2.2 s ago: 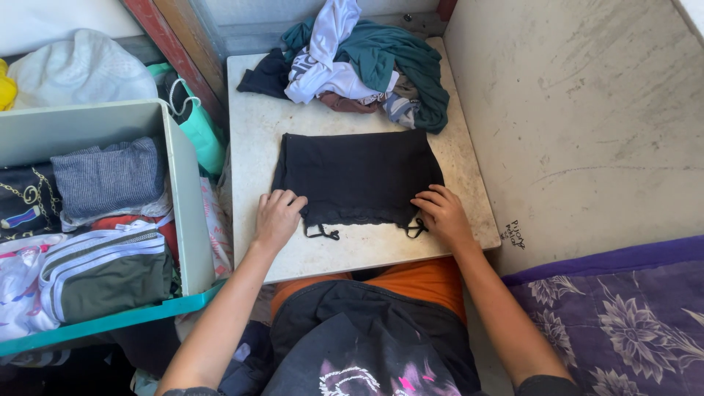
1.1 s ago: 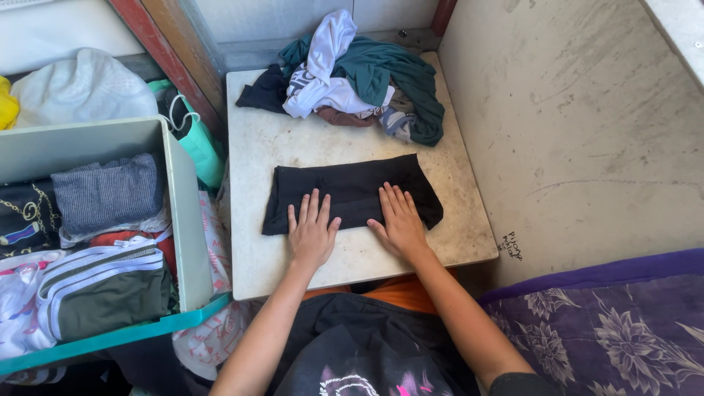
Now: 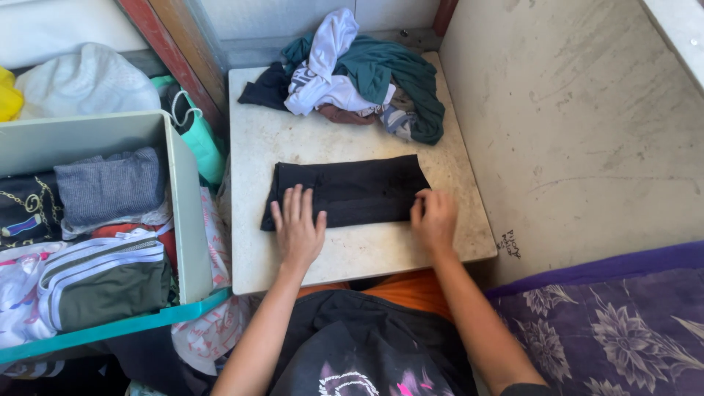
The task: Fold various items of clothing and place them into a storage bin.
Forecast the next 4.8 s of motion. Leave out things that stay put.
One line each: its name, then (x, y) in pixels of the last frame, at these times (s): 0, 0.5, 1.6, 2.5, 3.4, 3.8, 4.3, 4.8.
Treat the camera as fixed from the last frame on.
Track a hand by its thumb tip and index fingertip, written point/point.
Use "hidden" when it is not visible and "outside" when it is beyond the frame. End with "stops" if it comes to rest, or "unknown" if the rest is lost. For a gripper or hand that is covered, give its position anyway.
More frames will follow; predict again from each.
black camisole: (350, 192) (351, 182) (372, 187) (369, 190) (370, 187) (368, 211) (374, 213) (363, 220)
left hand: (327, 212)/(311, 188) (284, 167)/(260, 164) (303, 230)/(316, 221) (336, 202)/(331, 194) (355, 239)/(360, 220) (356, 252)/(362, 243) (347, 231)/(345, 217) (338, 233)/(339, 223)
right hand: (417, 201)/(419, 194) (291, 225)/(294, 197) (353, 257)/(347, 237) (385, 205)/(399, 196) (383, 246)/(383, 218) (397, 263)/(390, 240) (401, 236)/(400, 220) (387, 240)/(377, 218)

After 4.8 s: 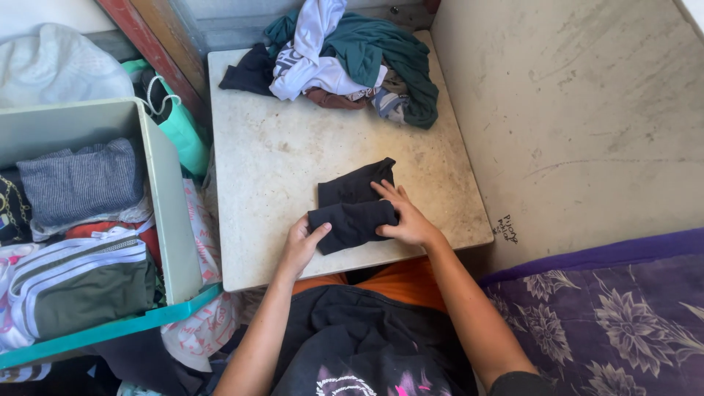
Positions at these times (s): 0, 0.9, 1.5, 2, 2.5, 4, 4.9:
black camisole: (354, 211) (357, 188) (356, 182) (364, 185) (147, 166) outside outside
white and black garment: (310, 58) (310, 58) (310, 58) (310, 58) (310, 58) (310, 58) (291, 39)
left hand: (328, 224)/(329, 214) (338, 178)/(315, 164) (354, 192)/(326, 169) (331, 187)/(315, 190) (40, 209)/(0, 200) (131, 155)/(106, 136) (353, 79)/(349, 80)
right hand: (379, 231)/(369, 209) (379, 167)/(389, 155) (367, 175)/(388, 147) (381, 181)/(377, 179) (164, 159)/(161, 116) (151, 153)/(152, 104) (381, 182)/(399, 160)

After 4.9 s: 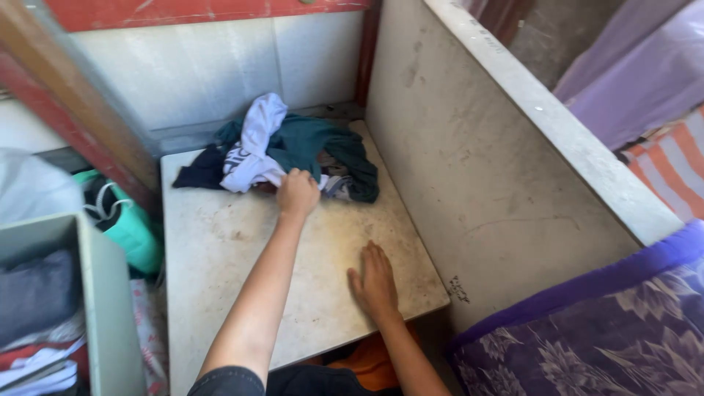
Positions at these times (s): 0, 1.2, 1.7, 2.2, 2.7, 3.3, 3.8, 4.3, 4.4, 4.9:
teal Chicago T-shirt: (317, 145) (354, 226) (340, 217) (336, 230) (343, 208) (340, 194) (334, 185) (335, 157) (355, 145) (350, 237)
white and black garment: (253, 152) (235, 238) (220, 246) (220, 236) (244, 203) (245, 181) (236, 171) (197, 240) stops
left hand: (313, 178)/(309, 179) (342, 283)/(334, 249) (288, 214)/(294, 216) (310, 278)/(299, 239) (315, 249)/(294, 208) (307, 227)/(290, 196) (305, 219)/(289, 191) (256, 146)/(253, 134) (257, 120)/(254, 109) (232, 232)/(229, 199)
right hand: (349, 270)/(364, 247) (425, 224)/(414, 215) (440, 202)/(416, 188) (373, 223)/(374, 223) (323, 242)/(332, 206) (316, 220)/(329, 191) (322, 231)/(334, 201) (384, 137)/(379, 124) (416, 103)/(426, 95) (444, 199)/(445, 174)

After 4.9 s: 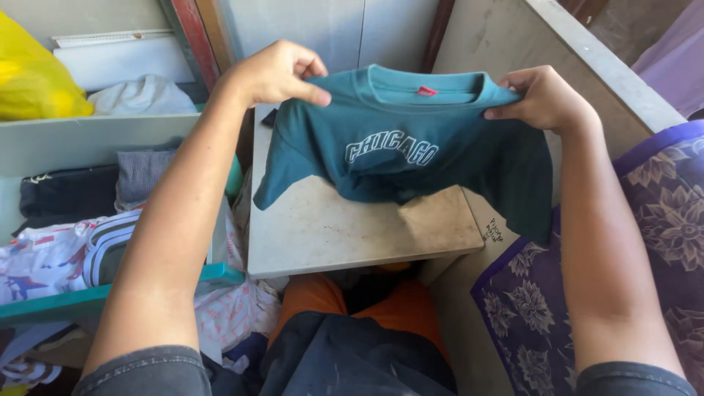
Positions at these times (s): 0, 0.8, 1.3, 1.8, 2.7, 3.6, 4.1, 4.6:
teal Chicago T-shirt: (401, 148) (376, 100) (359, 234) (360, 34) (335, 191) (340, 210) (333, 178) (338, 181)
left hand: (327, 102)/(326, 83) (247, 63)/(250, 37) (270, 223)/(262, 208) (179, 16)/(166, 12) (269, 280)/(267, 272) (252, 263)/(250, 259) (263, 212)/(254, 202) (259, 218)/(253, 220)
right hand: (485, 118)/(489, 100) (536, 85)/(517, 60) (462, 201)/(459, 186) (597, 39)/(581, 24) (466, 267)/(453, 256) (468, 238)/(462, 235) (415, 188)/(424, 189) (425, 199)/(430, 199)

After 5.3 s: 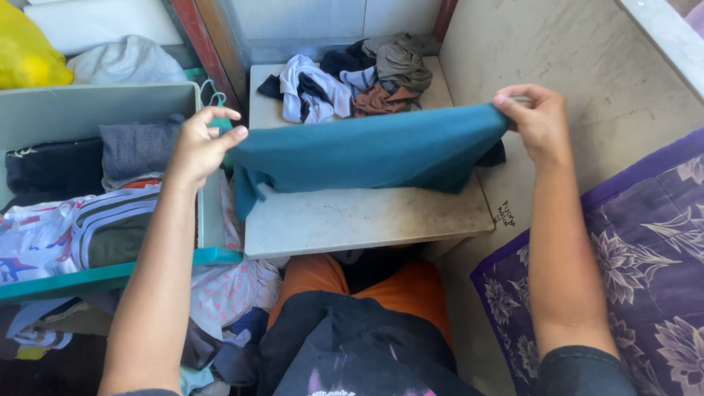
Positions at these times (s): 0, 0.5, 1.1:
teal Chicago T-shirt: (357, 154) (356, 164) (360, 117)
left hand: (243, 132)/(234, 115) (241, 122)/(240, 120) (215, 106)/(217, 88)
right hand: (496, 98)/(497, 93) (485, 120)/(482, 109) (507, 95)/(510, 75)

